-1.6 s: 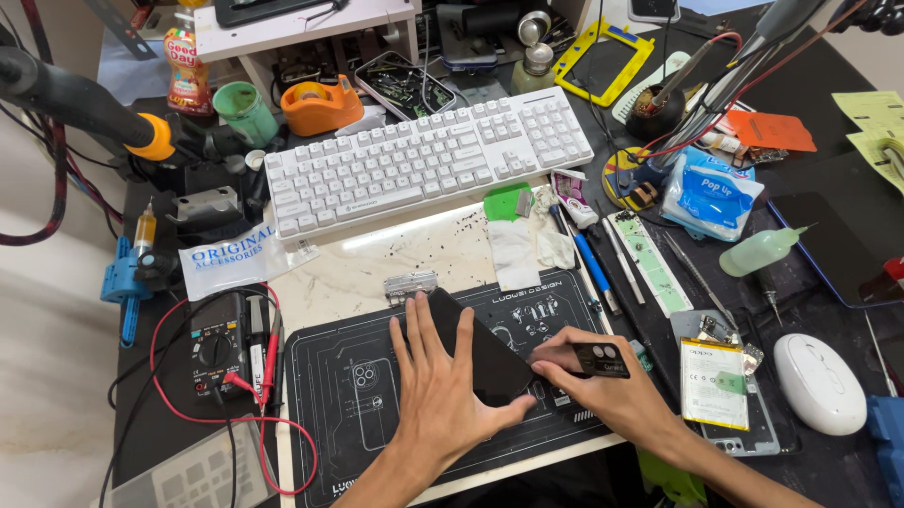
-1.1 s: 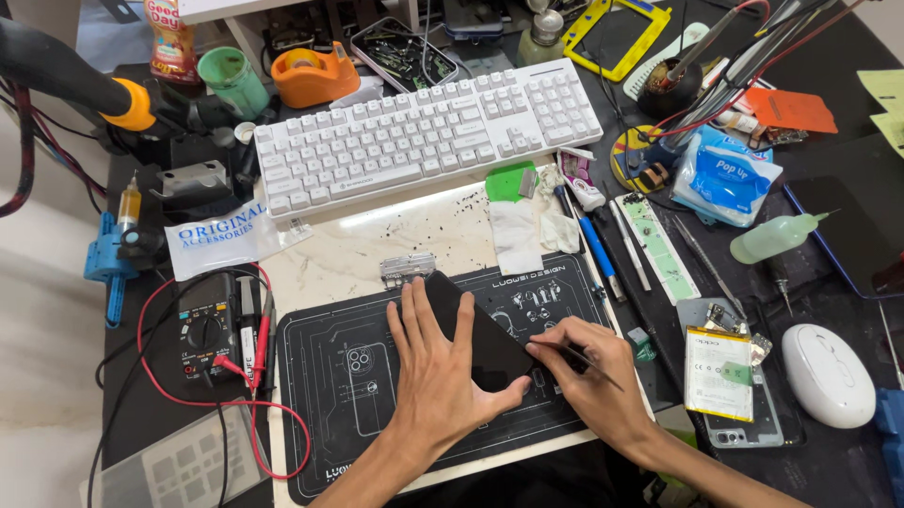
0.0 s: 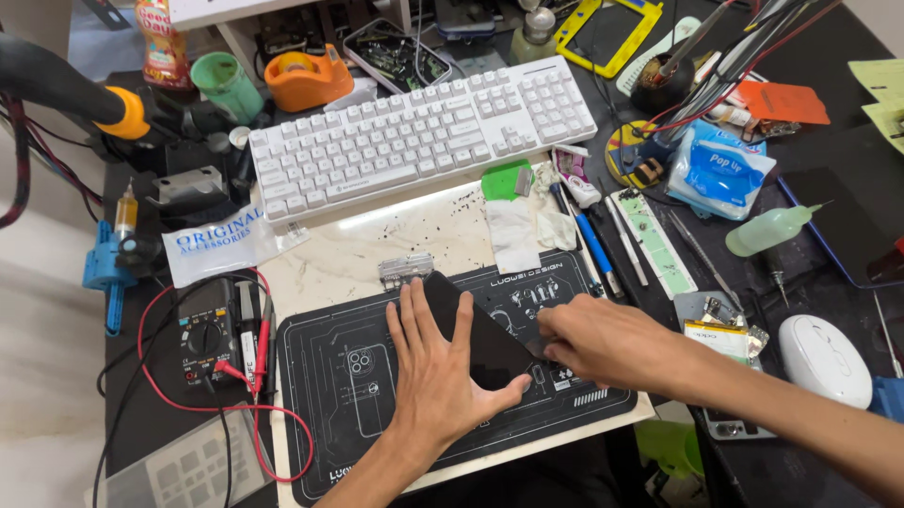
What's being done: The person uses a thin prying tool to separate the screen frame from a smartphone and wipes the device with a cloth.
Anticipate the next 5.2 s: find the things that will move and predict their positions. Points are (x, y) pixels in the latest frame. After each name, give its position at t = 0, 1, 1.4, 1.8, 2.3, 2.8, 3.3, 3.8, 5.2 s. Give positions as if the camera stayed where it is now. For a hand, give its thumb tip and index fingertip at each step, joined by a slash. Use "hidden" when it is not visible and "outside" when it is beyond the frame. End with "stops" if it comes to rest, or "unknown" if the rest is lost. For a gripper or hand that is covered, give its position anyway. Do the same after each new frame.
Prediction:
black smartphone: (475, 333) (471, 327) (471, 325) (471, 329) (471, 335) (458, 331) (426, 337) (418, 365) (417, 384)
thin black prying tool: hidden hidden hidden hidden (583, 358) (570, 334) (586, 366) (606, 406) (612, 384)
left hand: (525, 385)/(461, 292) (525, 384)/(460, 292) (524, 383)/(459, 291) (522, 386)/(458, 294) (521, 388)/(460, 297) (513, 380)/(466, 295) (516, 376)/(426, 304) (511, 387)/(411, 360) (496, 402)/(466, 394)
right hand: (541, 351)/(547, 340) (521, 341)/(543, 355) (513, 333)/(539, 351) (511, 331)/(541, 343) (514, 348)/(526, 345) (555, 362)/(535, 316) (537, 394)/(541, 357) (531, 397)/(527, 376) (541, 395)/(526, 382)

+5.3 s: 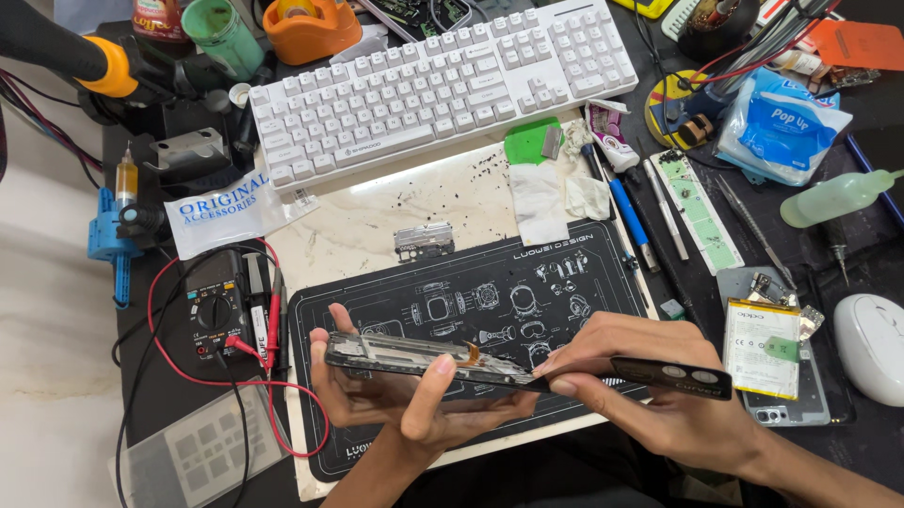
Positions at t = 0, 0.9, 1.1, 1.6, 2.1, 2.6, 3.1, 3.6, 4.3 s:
black smartphone: (431, 364) (461, 301) (460, 305) (451, 319) (454, 322) (447, 326) (456, 328) (475, 324) (484, 320)
thin black prying tool: (650, 374) (592, 304) (581, 279) (590, 280) (593, 287) (597, 307) (600, 344) (605, 336) (631, 305)
left hand: (517, 371)/(509, 360) (525, 343)/(463, 267) (520, 350)/(461, 270) (503, 410)/(493, 297) (471, 380)/(491, 300) (517, 401)/(517, 327) (518, 373)/(436, 285) (525, 379)/(467, 270) (529, 374)/(464, 284)
right hand: (566, 382)/(549, 369) (553, 309)/(544, 287) (548, 302)/(540, 287) (547, 307)/(543, 292) (548, 309)/(547, 294) (547, 321)/(545, 302) (547, 332)/(545, 316) (550, 326)/(546, 308) (561, 312)/(560, 313)

